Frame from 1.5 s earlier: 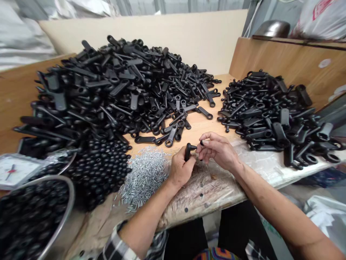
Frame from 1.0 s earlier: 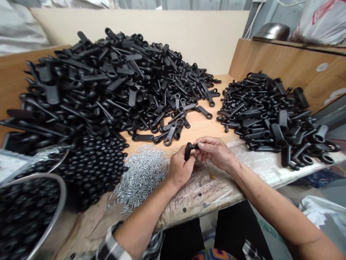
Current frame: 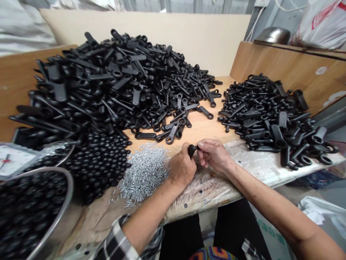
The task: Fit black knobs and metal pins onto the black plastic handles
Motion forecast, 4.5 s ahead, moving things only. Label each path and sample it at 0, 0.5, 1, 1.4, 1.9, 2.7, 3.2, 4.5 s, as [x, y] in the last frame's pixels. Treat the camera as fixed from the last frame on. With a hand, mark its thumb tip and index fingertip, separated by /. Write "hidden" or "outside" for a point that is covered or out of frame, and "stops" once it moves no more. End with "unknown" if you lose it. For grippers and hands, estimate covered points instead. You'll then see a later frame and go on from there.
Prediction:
black plastic handle: [191, 150] [197, 152] [197, 164] [197, 163] [288, 154] hidden hidden hidden
black plastic handle: hidden hidden hidden hidden hidden [184, 122] [195, 121] hidden
left hand: [191, 153]/[189, 148] [192, 158]/[193, 154] [197, 158]/[195, 154] [205, 161]/[203, 150] [209, 163]/[204, 149] [203, 167]/[203, 170] [192, 155]/[195, 157] [203, 160]/[203, 151]
right hand: [199, 144]/[199, 151] [206, 141]/[206, 146] [196, 149]/[195, 138] [207, 180]/[203, 169] [290, 157]/[282, 154] [190, 129]/[188, 125] [198, 120]/[199, 125] [118, 149]/[117, 149]

